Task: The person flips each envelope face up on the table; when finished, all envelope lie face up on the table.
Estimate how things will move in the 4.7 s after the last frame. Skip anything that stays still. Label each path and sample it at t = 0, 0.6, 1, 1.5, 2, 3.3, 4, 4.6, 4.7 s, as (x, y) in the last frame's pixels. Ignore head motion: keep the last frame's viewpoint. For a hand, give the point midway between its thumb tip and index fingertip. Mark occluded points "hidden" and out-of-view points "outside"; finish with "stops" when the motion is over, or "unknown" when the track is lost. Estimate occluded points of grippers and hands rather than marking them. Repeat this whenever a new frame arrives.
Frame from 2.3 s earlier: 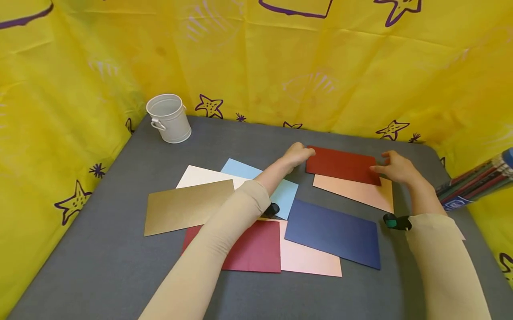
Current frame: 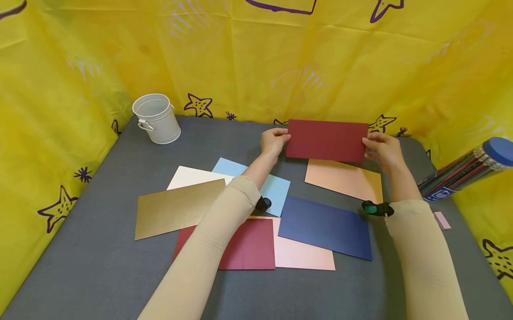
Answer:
dark red envelope: (327, 140) (328, 134) (324, 137) (318, 140) (317, 141) (319, 136) stops
left hand: (287, 132) (288, 128) (286, 132) (284, 140) (285, 143) (290, 144) (315, 165) stops
right hand: (363, 137) (364, 136) (360, 136) (351, 145) (351, 148) (360, 149) (386, 175) (381, 179) (380, 179)

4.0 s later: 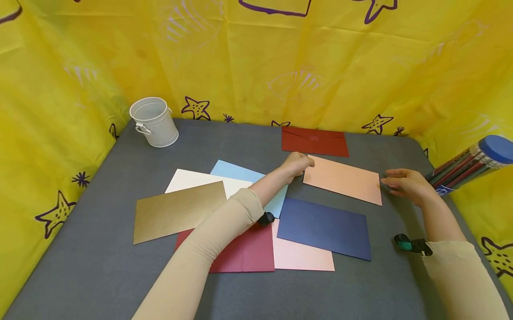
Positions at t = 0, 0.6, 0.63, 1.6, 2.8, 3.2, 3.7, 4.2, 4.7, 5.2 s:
peach envelope: (341, 180) (342, 178) (342, 178) (339, 159) (327, 151) (319, 154) stops
left hand: (312, 165) (310, 164) (310, 164) (299, 152) (287, 143) (281, 150) (281, 155) (281, 154) (282, 153) (283, 157)

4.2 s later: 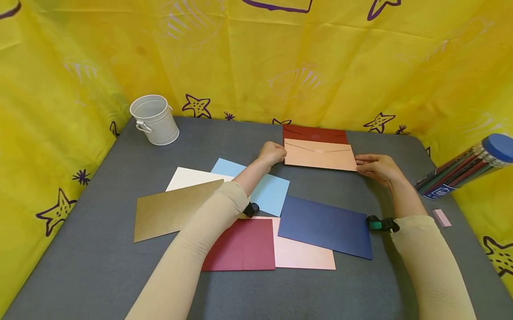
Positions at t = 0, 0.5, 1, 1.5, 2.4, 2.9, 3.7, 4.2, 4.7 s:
light blue envelope: (265, 189) (265, 189) (265, 189) (265, 189) (264, 190) (264, 187) (284, 174) (308, 158) (323, 152)
left hand: (282, 153) (283, 152) (284, 156) (277, 178) (271, 185) (274, 179) (257, 155) (265, 149) (276, 147)
right hand: (356, 162) (356, 160) (354, 157) (317, 173) (288, 188) (285, 186) (323, 177) (349, 165) (367, 159)

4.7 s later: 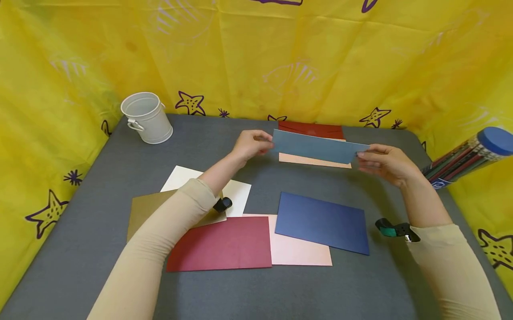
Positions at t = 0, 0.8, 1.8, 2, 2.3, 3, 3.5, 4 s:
light blue envelope: (317, 148) (322, 159) (317, 168) stops
left hand: (271, 144) (279, 152) (273, 163) (273, 163) (276, 163) (289, 194) (285, 203) (283, 203)
right hand: (362, 155) (360, 162) (353, 172) (354, 171) (357, 172) (353, 199) (352, 215) (353, 217)

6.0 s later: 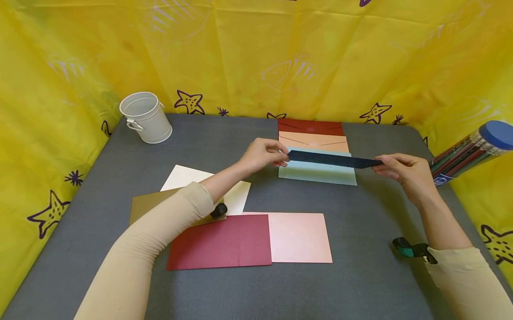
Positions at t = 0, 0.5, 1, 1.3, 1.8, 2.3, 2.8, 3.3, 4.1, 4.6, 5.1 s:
navy blue envelope: (333, 160) (328, 163) (319, 173) (317, 179) (319, 182) (317, 183) (310, 183) stops
white envelope: (188, 176) (188, 176) (188, 176) (188, 176) (188, 176) (188, 176) (188, 176) (188, 176) (188, 176) (202, 177) (203, 175)
left hand: (286, 157) (283, 159) (277, 168) (275, 172) (275, 174) (276, 175) (264, 171) (226, 167) (180, 169) (174, 175) (175, 172)
right hand: (380, 159) (369, 164) (357, 174) (354, 180) (355, 183) (355, 182) (333, 167) (283, 175) (248, 185) (241, 192) (243, 189)

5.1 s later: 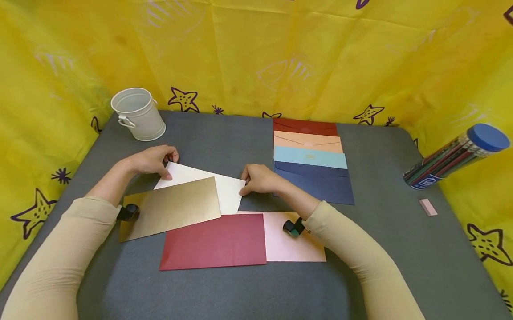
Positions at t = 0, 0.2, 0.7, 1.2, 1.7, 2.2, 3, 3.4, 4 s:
white envelope: (200, 174) (202, 174) (217, 166) (229, 147) (236, 129) (235, 125) (233, 125) stops
left hand: (169, 171) (169, 168) (178, 150) (187, 139) (192, 122) (192, 117) (194, 125) (193, 129) (193, 132)
right hand: (238, 189) (239, 183) (255, 161) (268, 143) (274, 131) (273, 128) (264, 131) (262, 135) (264, 136)

